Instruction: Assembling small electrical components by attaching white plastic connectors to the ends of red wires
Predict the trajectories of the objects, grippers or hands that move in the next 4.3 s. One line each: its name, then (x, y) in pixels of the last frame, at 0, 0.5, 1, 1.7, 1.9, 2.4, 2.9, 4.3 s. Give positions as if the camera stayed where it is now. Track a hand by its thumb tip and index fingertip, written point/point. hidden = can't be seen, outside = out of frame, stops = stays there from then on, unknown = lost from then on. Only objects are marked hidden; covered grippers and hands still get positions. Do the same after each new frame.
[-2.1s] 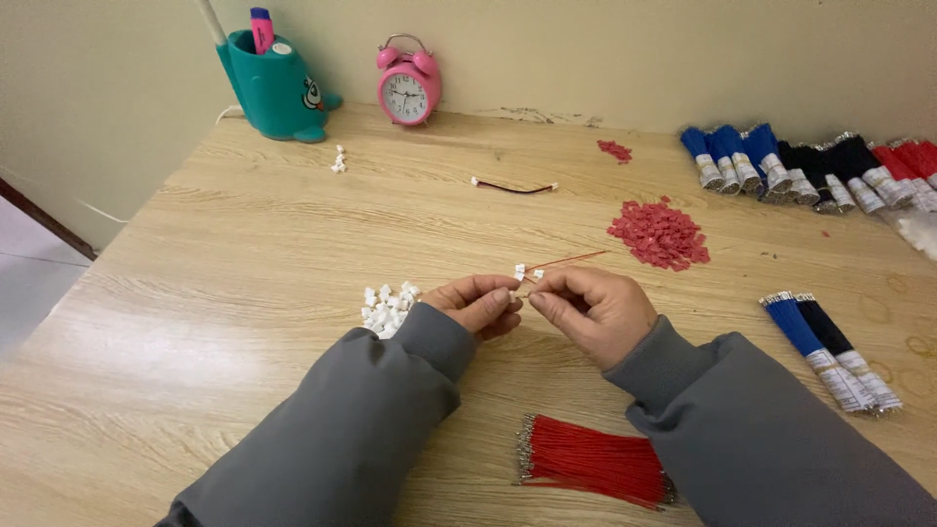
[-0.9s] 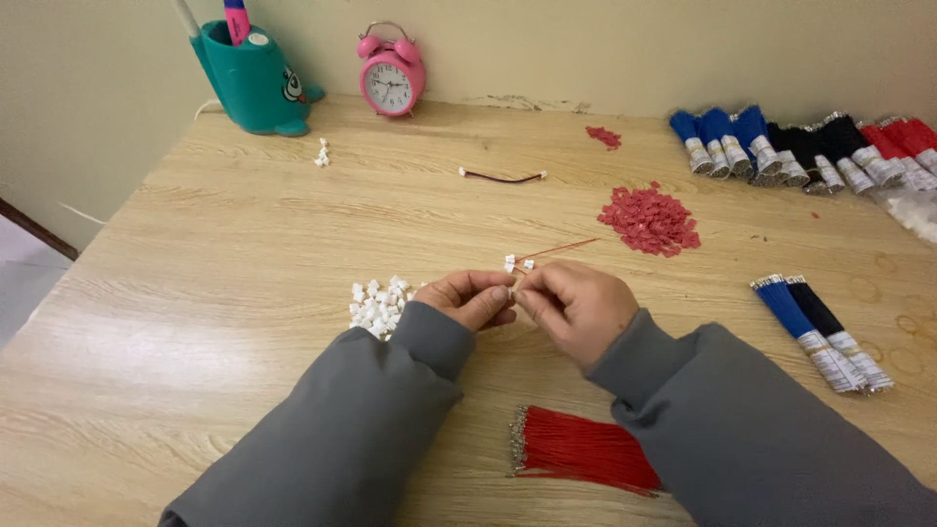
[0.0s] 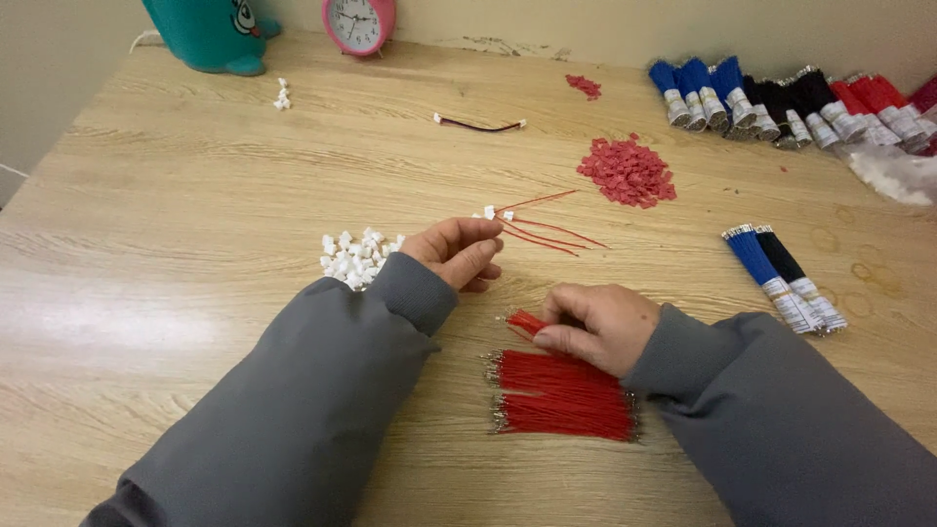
small bunch of red wires: (533, 325) (544, 295) (587, 237) (537, 233) (541, 235) (542, 229) (543, 235) (561, 200)
left hand: (492, 246)/(496, 230) (511, 271)/(515, 257) (541, 334)/(543, 311) (407, 253)/(405, 247) (438, 243)/(433, 236) (492, 251)/(486, 233) (489, 254)/(491, 233) (408, 249)/(399, 234)
right hand: (538, 338)/(546, 328) (545, 301)/(536, 301) (577, 248)/(569, 259) (514, 251)/(517, 244) (515, 251)/(517, 245) (512, 237)/(513, 238) (516, 253)/(518, 243) (546, 205)/(540, 201)

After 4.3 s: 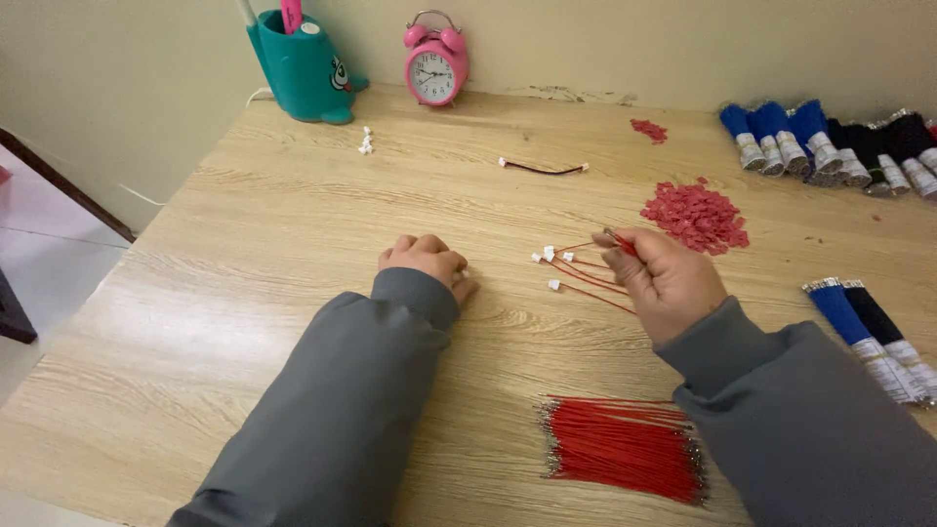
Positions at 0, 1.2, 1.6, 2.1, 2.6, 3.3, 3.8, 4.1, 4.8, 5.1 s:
small bunch of red wires: (625, 246) (591, 273) (604, 275) (601, 271) (604, 277) (605, 283) (592, 287) (596, 268) (597, 271) (603, 279)
white plastic connector: hidden hidden (559, 279) (559, 280) (547, 280) (553, 282) (559, 284) (553, 280) (544, 294) (539, 301)
left hand: (470, 283)/(462, 268) (554, 286)/(555, 279) (552, 285)/(556, 276) (549, 285)/(555, 275) (539, 277)/(549, 266) (545, 281)/(552, 270) (549, 287)/(556, 278) (541, 280)/(545, 269) (559, 284)/(558, 279) (504, 274)/(504, 244)
right hand: (609, 250)/(603, 245) (574, 282)/(579, 290) (577, 285)/(578, 282) (568, 269)/(570, 278) (575, 287)/(579, 284) (575, 291)/(578, 290) (570, 298)/(574, 297) (584, 276)/(586, 288) (579, 285)/(577, 293) (575, 289)/(578, 287)

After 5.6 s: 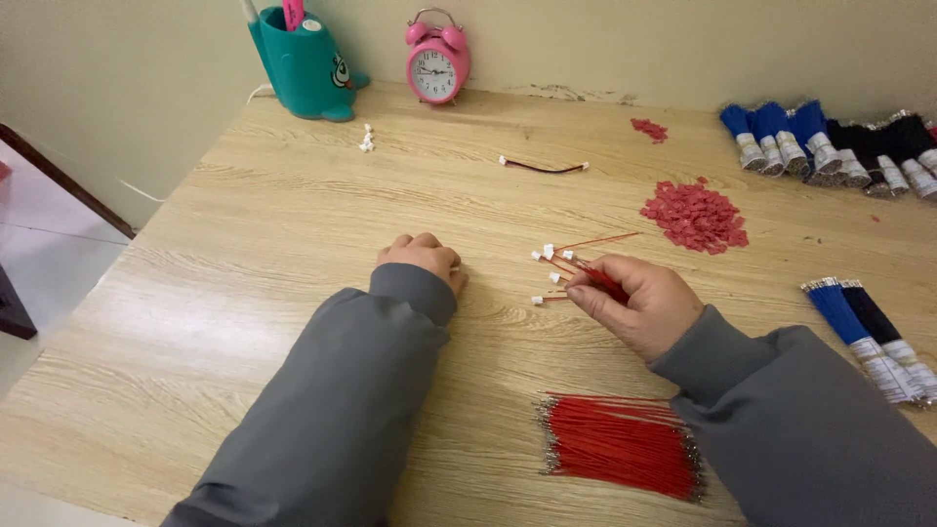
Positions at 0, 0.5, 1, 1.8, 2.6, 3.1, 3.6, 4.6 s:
small bunch of red wires: (605, 283) (604, 280) (603, 277) (620, 266) (614, 273) (604, 273) (593, 285) (616, 255)
white plastic connector: hidden hidden hidden (550, 267) (549, 277) (550, 277) (551, 280) (525, 288)
left hand: (461, 272)/(457, 268) (463, 274)/(458, 273) (454, 278)/(453, 280) (545, 268)/(549, 256) (545, 288)/(548, 267) (547, 287)/(550, 265) (552, 284)/(553, 268) (453, 301)/(446, 279)
right hand: (574, 295)/(575, 288) (572, 294)/(573, 285) (575, 289)/(574, 283) (580, 273)/(580, 266) (581, 279)/(578, 274) (579, 281)/(583, 275) (571, 287)/(569, 283) (600, 257)/(589, 254)

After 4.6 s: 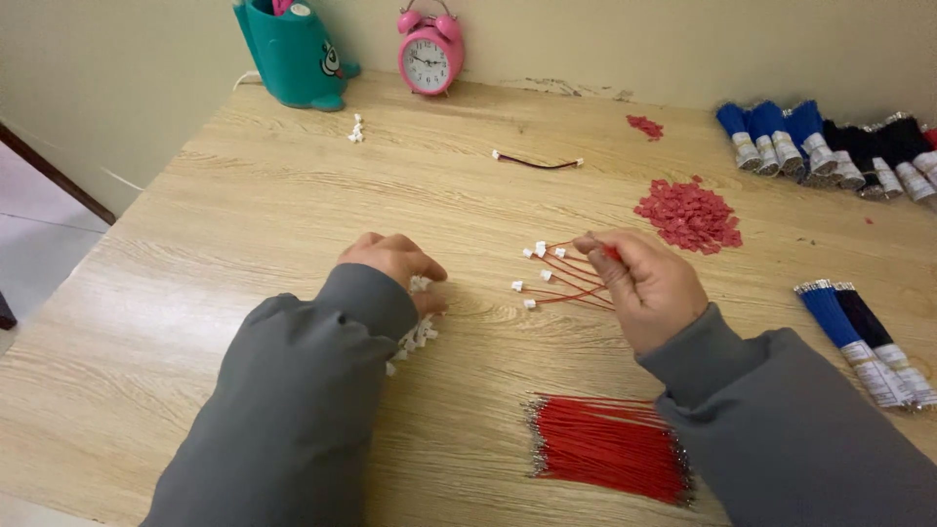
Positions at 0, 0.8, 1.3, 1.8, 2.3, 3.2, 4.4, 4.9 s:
small bunch of red wires: (611, 253) (575, 276) (587, 278) (595, 274) (595, 274) (575, 281) (601, 251) (569, 282)
white plastic connector: hidden hidden hidden (547, 275) (537, 280) (544, 283) (529, 291) hidden
left hand: (443, 297)/(436, 274) (539, 288)/(543, 271) (538, 286)/(540, 281) (537, 280)/(539, 277) (526, 281)/(536, 269) (532, 282)/(537, 274) (456, 301)/(446, 290) (537, 292)/(538, 273)
right hand: (595, 255)/(583, 252) (554, 283)/(553, 290) (560, 286)/(560, 283) (558, 284)/(561, 273) (563, 275)/(561, 276) (555, 292)/(559, 283) (585, 255)/(575, 249) (556, 285)/(554, 286)

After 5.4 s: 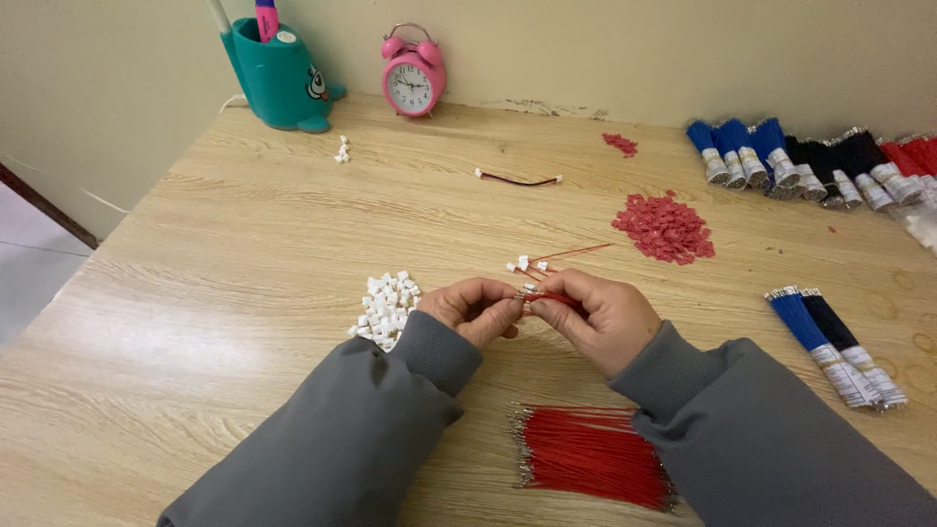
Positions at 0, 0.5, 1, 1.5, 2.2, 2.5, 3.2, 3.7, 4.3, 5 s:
small bunch of red wires: (556, 299) (567, 295) (566, 297) (566, 295) (567, 293) (567, 295) (566, 290) (554, 296) (555, 294) (569, 268)
left hand: (519, 304)/(519, 298) (522, 301)/(521, 294) (503, 291)/(512, 282) (503, 288)/(512, 286) (514, 295)/(516, 292) (513, 295)/(513, 286) (510, 298)/(514, 281) (516, 301)/(518, 287) (518, 297)/(518, 285) (420, 316)/(400, 246)
right hand: (536, 304)/(533, 301) (538, 302)/(535, 288) (534, 302)/(537, 299) (539, 301)/(540, 300) (531, 294)/(534, 289) (530, 301)/(534, 292) (537, 299)/(544, 295) (532, 303)/(539, 302) (533, 299)/(540, 301) (562, 273)/(561, 275)

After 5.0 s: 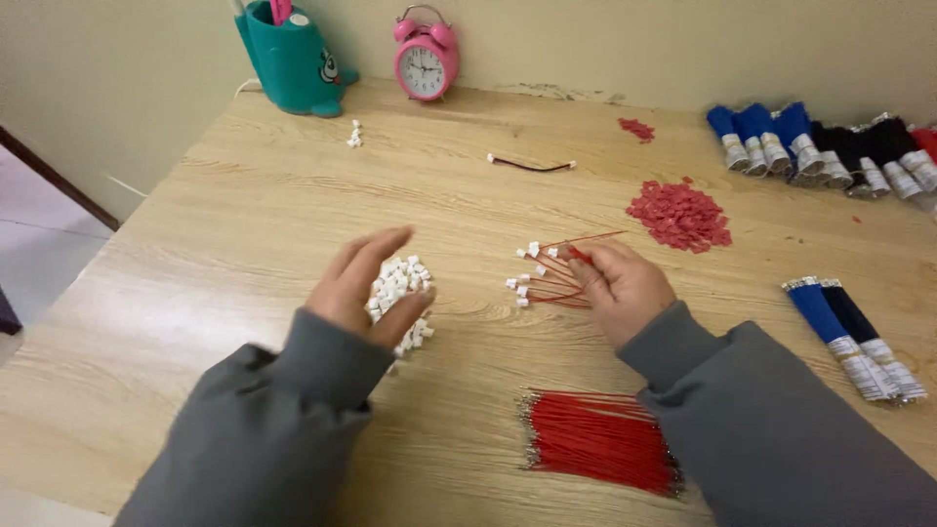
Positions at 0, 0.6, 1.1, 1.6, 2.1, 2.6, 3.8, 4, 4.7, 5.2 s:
small bunch of red wires: (580, 256) (552, 300) (617, 253) (631, 228) (648, 203) (671, 216) (708, 210) (699, 215) (572, 263) (593, 256)
left hand: (429, 302)/(410, 232) (452, 331)/(414, 249) (475, 310)/(465, 263) (466, 292)/(460, 281) (528, 258)/(527, 255) (579, 270)/(564, 261) (549, 268)/(545, 267) (552, 271)/(545, 270) (547, 268)/(544, 259) (532, 258)/(545, 260)
right hand: (573, 262)/(572, 263) (554, 306)/(552, 303) (605, 271)/(600, 266) (620, 239)/(620, 239) (656, 160)/(644, 166) (681, 173)/(673, 175) (713, 164)/(703, 160) (708, 168)/(697, 175) (562, 272)/(559, 266) (568, 270)/(570, 260)

